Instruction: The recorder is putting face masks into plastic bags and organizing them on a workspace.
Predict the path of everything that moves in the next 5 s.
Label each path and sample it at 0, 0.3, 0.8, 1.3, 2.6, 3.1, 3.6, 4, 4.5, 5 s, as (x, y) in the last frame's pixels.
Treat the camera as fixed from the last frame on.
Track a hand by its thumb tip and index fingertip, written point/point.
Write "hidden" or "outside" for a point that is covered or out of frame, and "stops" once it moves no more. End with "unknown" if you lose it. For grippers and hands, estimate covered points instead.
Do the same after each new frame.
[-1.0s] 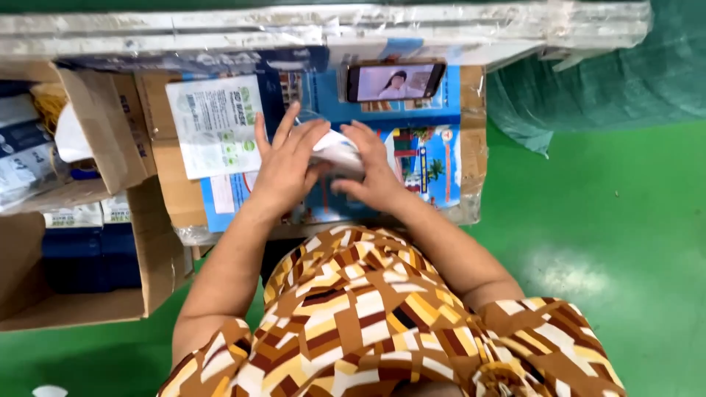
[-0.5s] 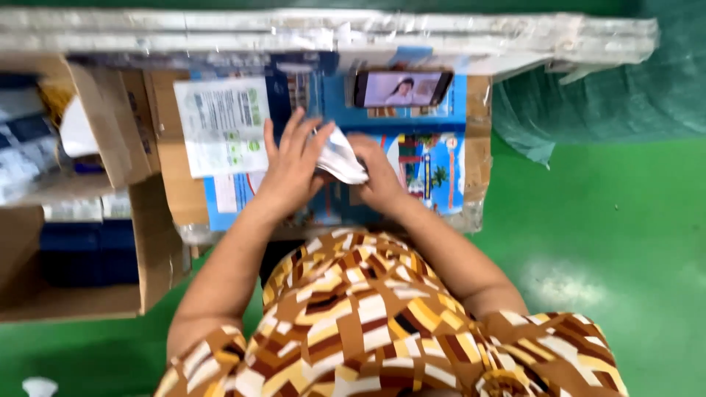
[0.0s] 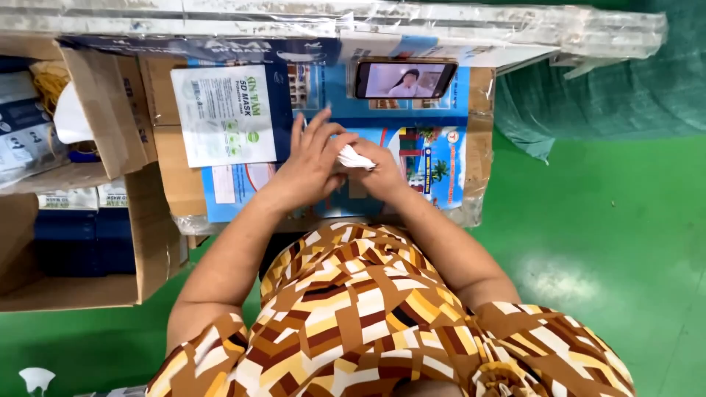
stack of white face masks: (354, 158) (476, 244) (337, 174) (343, 155) hidden hidden hidden hidden hidden hidden
white and navy plastic mask bag: (232, 115) (228, 115) (237, 106) (300, 164) (559, 11) hidden hidden hidden hidden hidden
stack of white face masks: hidden hidden hidden hidden hidden outside (343, 158) (346, 156) (382, 126) (342, 164)
white and navy plastic mask bag: hidden hidden (247, 121) (247, 121) (247, 121) (247, 121) (247, 121) (247, 121) (242, 114) (320, 141)
left hand: (342, 175)/(350, 133) (291, 120)/(275, 96) (278, 116)/(268, 124) (322, 149)/(321, 143) (238, 40)/outside outside (333, 190)/(334, 124) (334, 171)/(339, 128) (285, 108)/(276, 107) (328, 168)/(324, 163)
right hand: (340, 174)/(342, 149) (391, 175)/(388, 163) (348, 184)/(347, 166) (339, 178)/(334, 171) (597, 54)/(581, 36) (466, 126)/(468, 101) (345, 189)/(351, 134) (352, 172)/(349, 137) (392, 151)/(382, 130) (358, 162)/(366, 145)

